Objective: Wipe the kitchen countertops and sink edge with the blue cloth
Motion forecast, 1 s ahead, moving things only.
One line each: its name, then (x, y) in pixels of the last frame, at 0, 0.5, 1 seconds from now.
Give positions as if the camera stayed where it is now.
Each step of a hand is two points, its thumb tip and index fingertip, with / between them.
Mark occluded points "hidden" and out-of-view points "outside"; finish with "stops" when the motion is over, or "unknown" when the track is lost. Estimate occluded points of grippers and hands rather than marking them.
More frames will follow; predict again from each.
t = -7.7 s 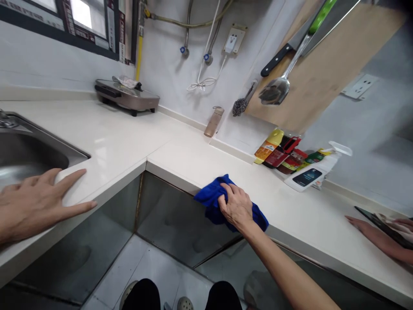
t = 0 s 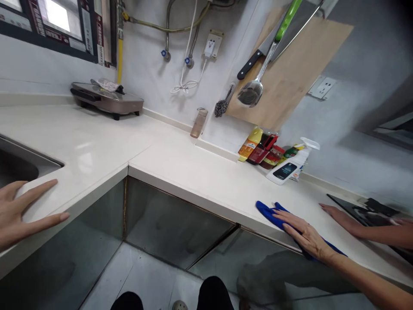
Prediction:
blue cloth: (284, 220) (255, 207) (197, 187)
right hand: (282, 225)/(271, 216) (254, 218)/(243, 206) (193, 193)/(183, 186)

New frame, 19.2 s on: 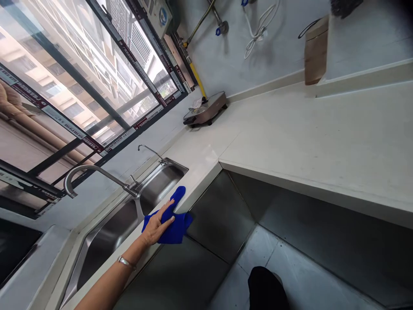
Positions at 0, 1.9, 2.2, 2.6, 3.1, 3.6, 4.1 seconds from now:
blue cloth: (169, 220) (299, 172) outside outside outside (389, 210) (261, 173)
left hand: (173, 216)/(173, 202) (297, 164)/(282, 154) outside outside (202, 189)/(198, 172) (197, 199)/(195, 180) (196, 198)/(196, 182)

